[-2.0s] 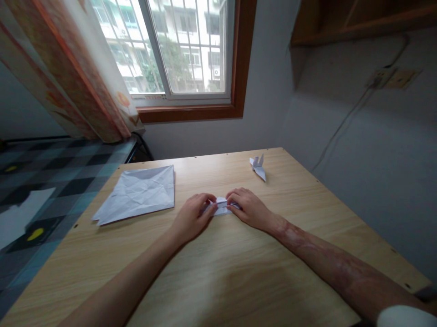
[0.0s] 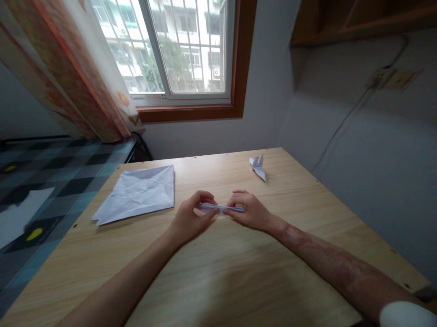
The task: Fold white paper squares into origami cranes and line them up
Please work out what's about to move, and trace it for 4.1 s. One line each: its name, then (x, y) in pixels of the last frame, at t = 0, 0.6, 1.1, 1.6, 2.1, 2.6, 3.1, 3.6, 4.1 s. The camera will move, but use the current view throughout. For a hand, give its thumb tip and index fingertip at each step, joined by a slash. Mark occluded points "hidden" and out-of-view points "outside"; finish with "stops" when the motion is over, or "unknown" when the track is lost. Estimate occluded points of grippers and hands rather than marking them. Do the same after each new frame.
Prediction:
white origami crane: (221, 208) (221, 195) (212, 194) (210, 195) (211, 194) (210, 194) (213, 192) (210, 199) (211, 198)
left hand: (217, 209)/(213, 202) (220, 204)/(220, 203) (209, 195)/(206, 196) (211, 196)/(208, 193) (209, 195)/(208, 189) (206, 196)/(206, 199) (210, 198)/(213, 197) (211, 200)/(212, 200) (212, 199)/(211, 197)
right hand: (224, 211)/(228, 215) (226, 198)/(225, 200) (216, 192)/(215, 193) (212, 198)/(217, 196) (213, 197)/(215, 198) (213, 197)/(214, 199) (213, 199)/(217, 202) (213, 199)/(215, 202) (212, 200)/(215, 196)

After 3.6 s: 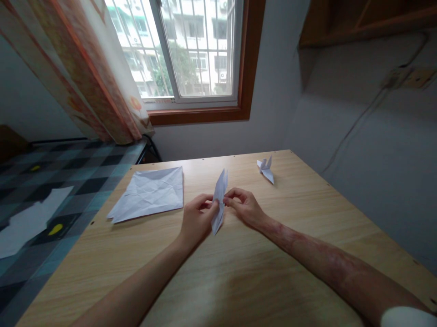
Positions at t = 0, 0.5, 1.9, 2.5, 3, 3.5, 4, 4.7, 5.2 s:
left hand: (220, 202)/(221, 201) (221, 200)/(219, 198) (220, 199)/(213, 192) (217, 200)/(217, 196) (220, 196)/(214, 194) (223, 201)/(220, 193) (220, 198)/(219, 194) (221, 198)/(220, 197) (220, 199)/(216, 192)
right hand: (222, 200)/(224, 203) (221, 201)/(224, 197) (224, 197)/(228, 188) (225, 200)/(224, 195) (224, 197)/(229, 188) (222, 202)/(220, 187) (223, 197)/(222, 199) (220, 202)/(226, 206) (222, 202)/(222, 206)

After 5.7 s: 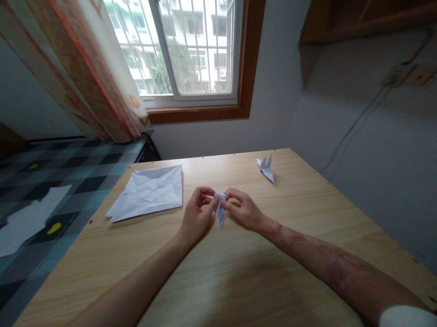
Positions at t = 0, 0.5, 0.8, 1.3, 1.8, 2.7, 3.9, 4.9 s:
white origami crane: (221, 205) (221, 205) (221, 205) (219, 203) (218, 202) (221, 199) (219, 195) (221, 198)
right hand: (220, 202)/(226, 207) (224, 197)/(229, 195) (225, 196)/(225, 195) (225, 205)/(219, 193) (223, 203)/(221, 194) (225, 196)/(223, 197) (225, 203)/(220, 190) (220, 201)/(217, 194)

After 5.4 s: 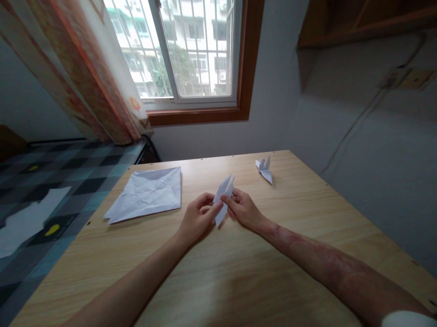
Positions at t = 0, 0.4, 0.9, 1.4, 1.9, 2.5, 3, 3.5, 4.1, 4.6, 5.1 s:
right hand: (221, 196)/(222, 201) (235, 185)/(233, 186) (232, 189)/(236, 189) (234, 186)/(236, 186) (234, 188)/(235, 187) (233, 189)/(234, 190) (234, 189)/(238, 192) (235, 187)/(239, 188) (233, 186)/(239, 190) (237, 186)/(239, 184) (236, 186)/(237, 195)

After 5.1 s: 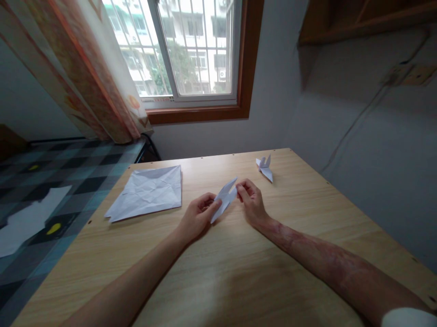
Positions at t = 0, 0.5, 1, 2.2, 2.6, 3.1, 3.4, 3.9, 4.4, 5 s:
white origami crane: (225, 198) (222, 196) (219, 195) (219, 194) (232, 195) (258, 182) (297, 161) (280, 165) stops
left hand: (223, 202)/(223, 206) (218, 196)/(219, 205) (216, 195)/(217, 203) (208, 193)/(203, 179) (218, 199)/(220, 199) (224, 204)/(224, 205) stops
right hand: (237, 184)/(237, 194) (221, 196)/(224, 201) (223, 197)/(220, 201) (226, 194)/(225, 196) (242, 199)/(242, 199) (271, 185)/(268, 183) (321, 162)/(309, 167) (284, 169)/(284, 168) (282, 171)/(285, 172) (283, 170)/(287, 172)

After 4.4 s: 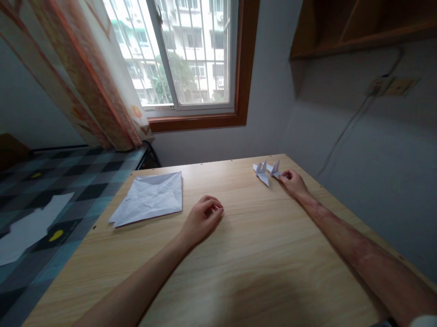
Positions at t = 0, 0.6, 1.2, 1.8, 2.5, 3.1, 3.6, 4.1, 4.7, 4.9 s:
creased white paper square: (154, 197) (154, 197) (154, 197) (154, 197) (155, 191) (155, 192) (185, 196) (218, 200) (226, 199) (227, 200)
left hand: (223, 209)/(224, 211) (223, 209)/(224, 212) (222, 209)/(223, 213) (220, 211)/(220, 207) (156, 215)/(165, 196) (160, 206)/(154, 210) unknown
right hand: (278, 176)/(282, 177) (279, 174)/(283, 177) (289, 168)/(290, 174) (236, 213)/(230, 198) (239, 214)/(231, 199) (239, 214)/(232, 199) (240, 213)/(237, 187) (244, 214)/(232, 210) (247, 197)/(246, 201) (247, 202)/(246, 184)

